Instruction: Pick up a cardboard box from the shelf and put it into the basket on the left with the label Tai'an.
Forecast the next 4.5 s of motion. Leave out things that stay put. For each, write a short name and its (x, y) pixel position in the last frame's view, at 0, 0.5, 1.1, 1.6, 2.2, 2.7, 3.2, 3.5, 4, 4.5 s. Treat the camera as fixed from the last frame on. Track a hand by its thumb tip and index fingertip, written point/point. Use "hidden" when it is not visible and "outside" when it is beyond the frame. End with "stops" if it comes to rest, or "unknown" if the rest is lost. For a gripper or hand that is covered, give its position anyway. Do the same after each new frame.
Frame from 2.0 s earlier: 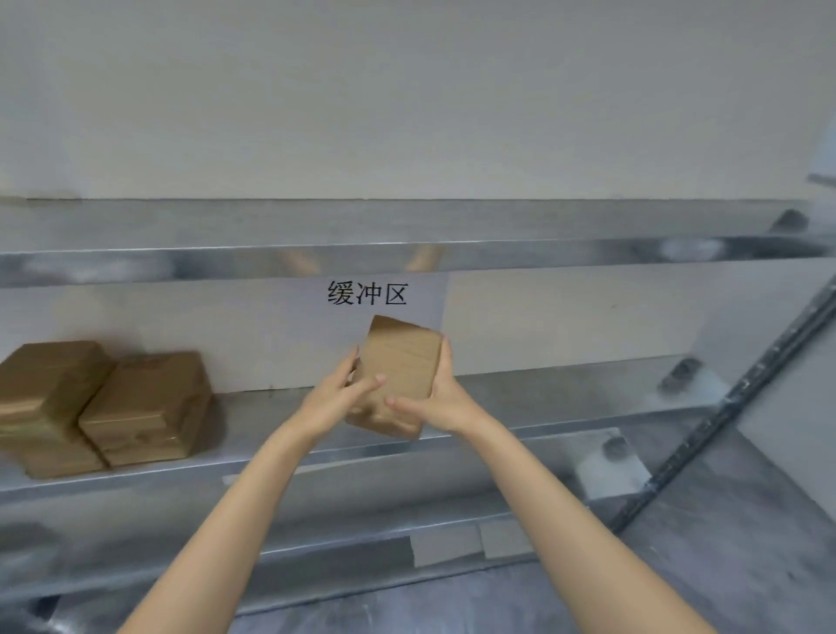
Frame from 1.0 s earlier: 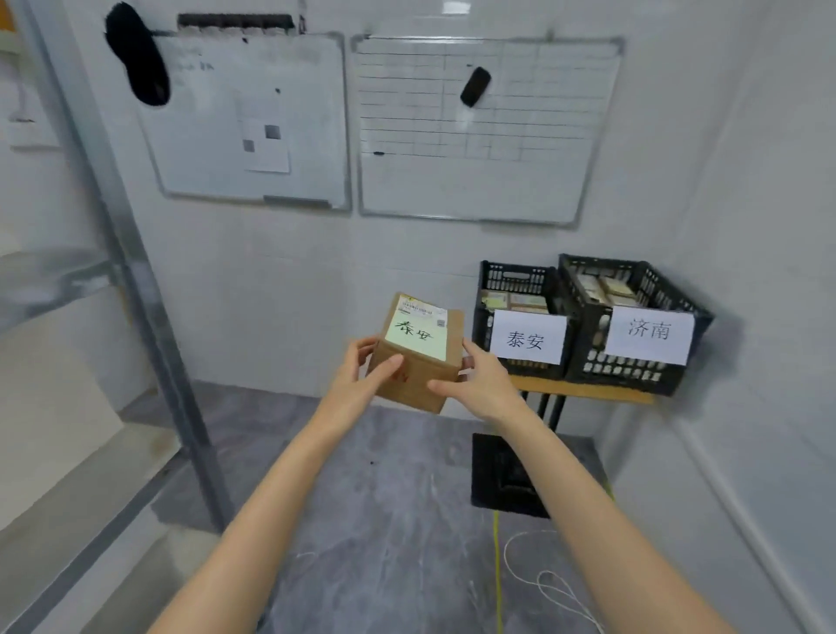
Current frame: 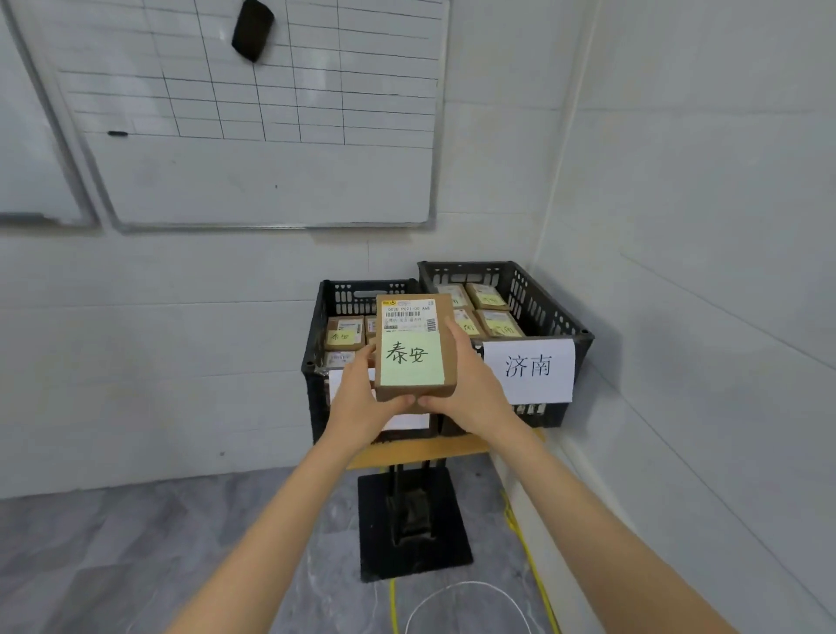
small cardboard box with green note: (415, 345) (426, 309) (386, 278) (375, 296) (397, 313) (396, 309) (398, 310) (398, 310) hidden hidden
left hand: (418, 392)/(381, 340) (436, 339)/(404, 298) (387, 298)/(369, 261) (376, 305)/(361, 279) (398, 323)/(385, 298) (396, 319)/(379, 293) (360, 297)/(341, 283) (298, 331)/(265, 316) outside unknown
right hand: (405, 397)/(440, 312) (429, 341)/(444, 282) (394, 301)/(399, 260) (398, 304)/(399, 292) (399, 315)/(399, 301) (392, 311)/(398, 293) (372, 300)/(375, 276) (331, 322)/(324, 290) (49, 554)/outside unknown

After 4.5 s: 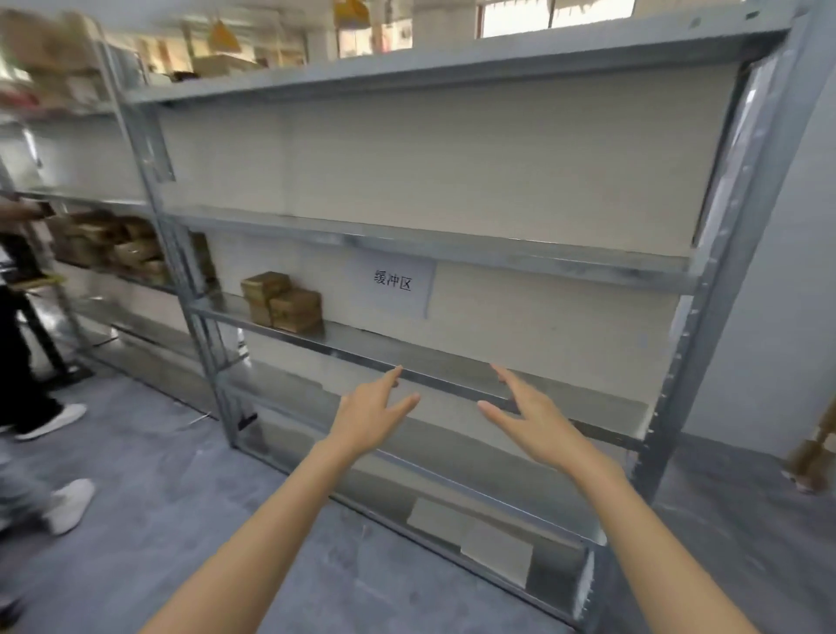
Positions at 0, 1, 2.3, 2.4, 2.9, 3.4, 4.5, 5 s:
large cardboard box with green note and red print: (297, 310) (297, 310) (288, 299) (288, 300) (294, 305) (308, 300) (490, 460) outside
left hand: (417, 390)/(401, 360) (257, 295)/(247, 285) (280, 300)/(275, 289) (280, 302)/(274, 290) (286, 309)/(279, 290) (295, 304)/(302, 289) (464, 396)/(509, 418) outside
right hand: (479, 401)/(492, 361) (288, 291)/(297, 277) (278, 309)/(301, 291) (280, 310)/(302, 292) (289, 316)/(306, 296) (297, 308)/(326, 287) (484, 469)/(524, 530) outside

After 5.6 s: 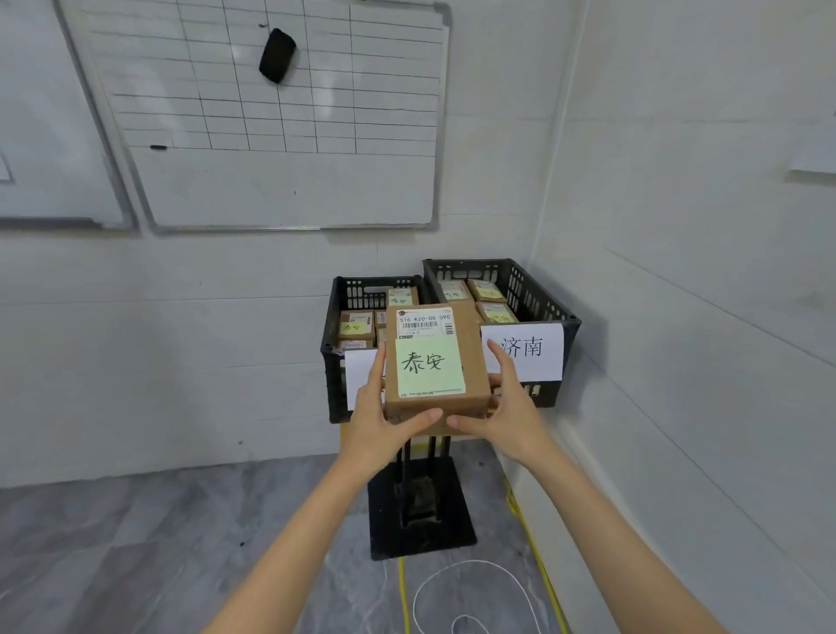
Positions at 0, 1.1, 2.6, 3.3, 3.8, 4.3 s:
large cardboard box with green note and red print: (435, 365) (406, 281) (368, 295) (371, 298) (371, 298) hidden
left hand: (445, 408)/(389, 340) (408, 305)/(390, 267) (368, 307)/(356, 286) (351, 275)/(326, 262) (259, 344)/(197, 331) outside
right hand: (445, 422)/(486, 340) (417, 306)/(426, 259) (398, 296)/(402, 267) (372, 283)/(372, 254) (291, 327)/(265, 287) outside

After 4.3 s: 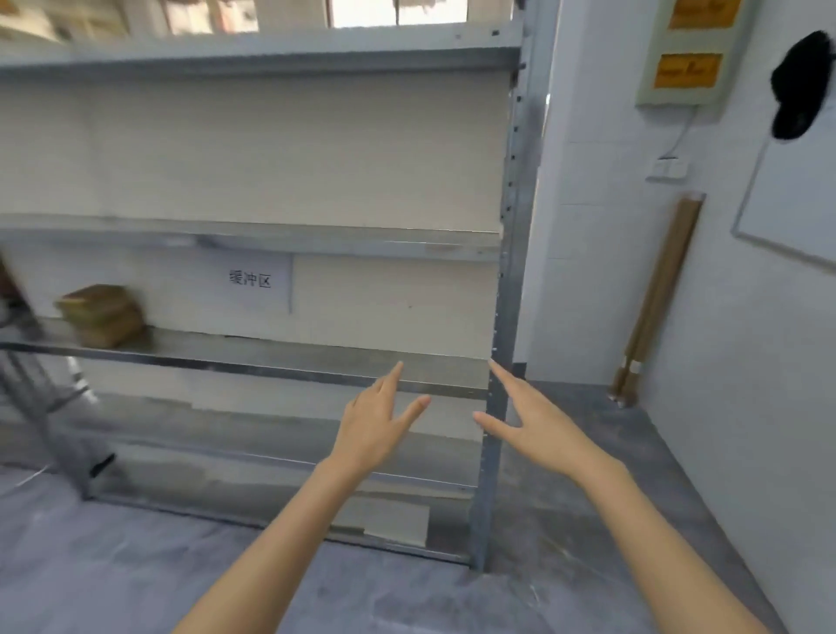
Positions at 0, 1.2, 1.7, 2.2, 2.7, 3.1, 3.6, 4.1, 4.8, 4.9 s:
taped cardboard box with green note: (95, 305) (95, 305) (95, 305) (93, 307) (107, 316) (109, 317) (146, 306) (240, 324) (396, 377) (435, 392)
left hand: (427, 394)/(400, 356) (22, 302)/outside (43, 290)/(14, 281) (58, 305)/(37, 285) (67, 316)/(71, 296) (69, 315)/(77, 296) (94, 302)/(114, 289) (193, 284)/(213, 291) (347, 328)/(375, 345) (384, 349)/(416, 361)
right hand: (472, 412)/(488, 352) (62, 300)/(81, 275) (68, 283)/(88, 262) (66, 299)/(98, 278) (64, 311)/(78, 286) (69, 312)/(94, 290) (85, 301)/(125, 285) (182, 296)/(241, 297) (354, 369)/(392, 363) (392, 392)/(431, 387)

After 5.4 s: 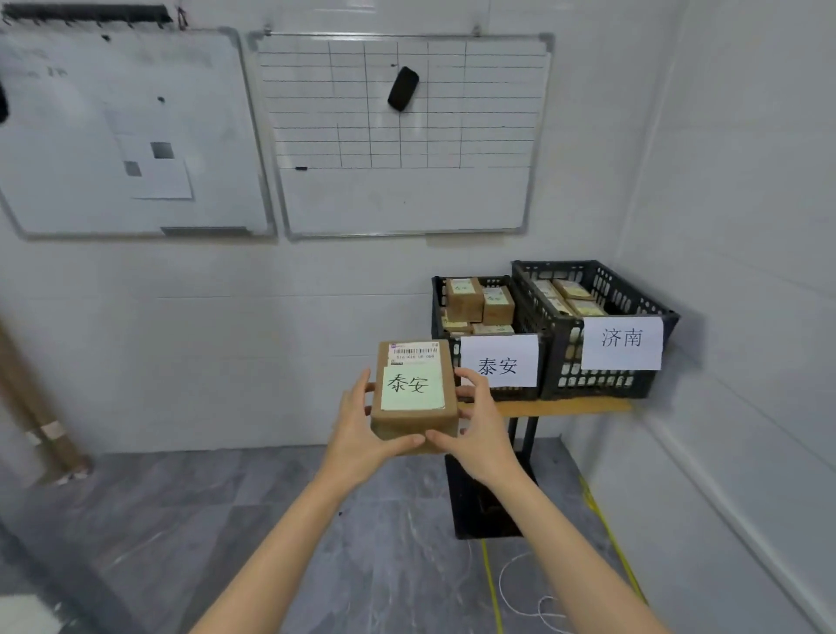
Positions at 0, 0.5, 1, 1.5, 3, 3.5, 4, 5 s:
taped cardboard box with green note: (415, 393) (477, 333) (515, 292) (515, 278) (508, 316) (510, 307) (526, 281) hidden
left hand: (426, 436)/(373, 365) (486, 371)/(452, 322) (524, 323)/(498, 289) (511, 309)/(498, 279) (506, 335)/(498, 311) (504, 310)/(492, 298) (471, 278)/(448, 262) outside
right hand: (424, 433)/(452, 370) (472, 372)/(489, 319) (510, 325)/(521, 286) (515, 305)/(525, 271) (525, 281)/(531, 259) (521, 281)/(526, 260) (484, 283)/(485, 256) outside

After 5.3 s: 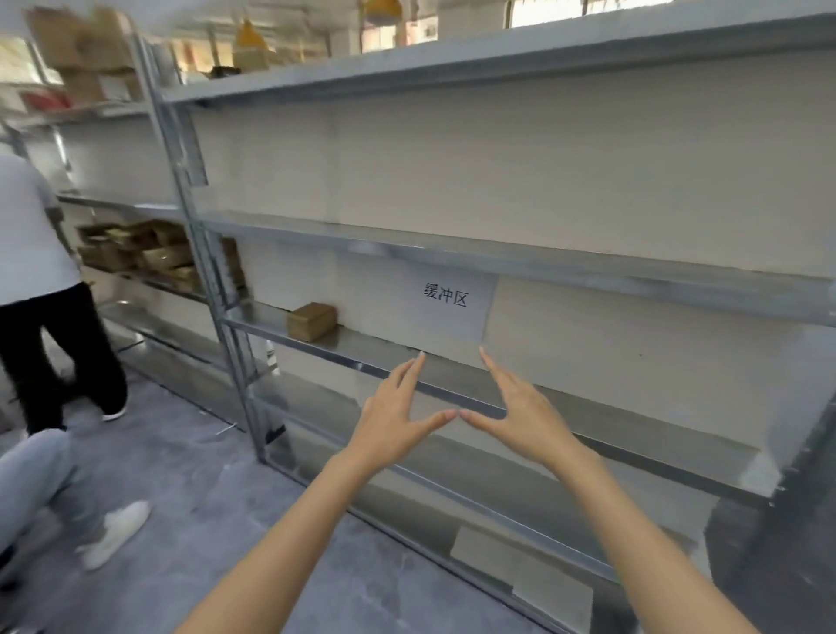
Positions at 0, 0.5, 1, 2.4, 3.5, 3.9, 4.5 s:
small brown cardboard box: (312, 320) (312, 320) (312, 320) (310, 319) (428, 348) (554, 424) outside
left hand: (456, 407)/(422, 347) (293, 357)/(265, 324) (280, 303)/(257, 286) (293, 318)/(300, 307) (397, 337)/(417, 332) (528, 379)/(555, 388) outside
right hand: (458, 408)/(482, 341) (288, 360)/(310, 313) (274, 305)/(287, 276) (296, 324)/(320, 306) (390, 352)/(443, 318) (516, 397)/(616, 407) outside

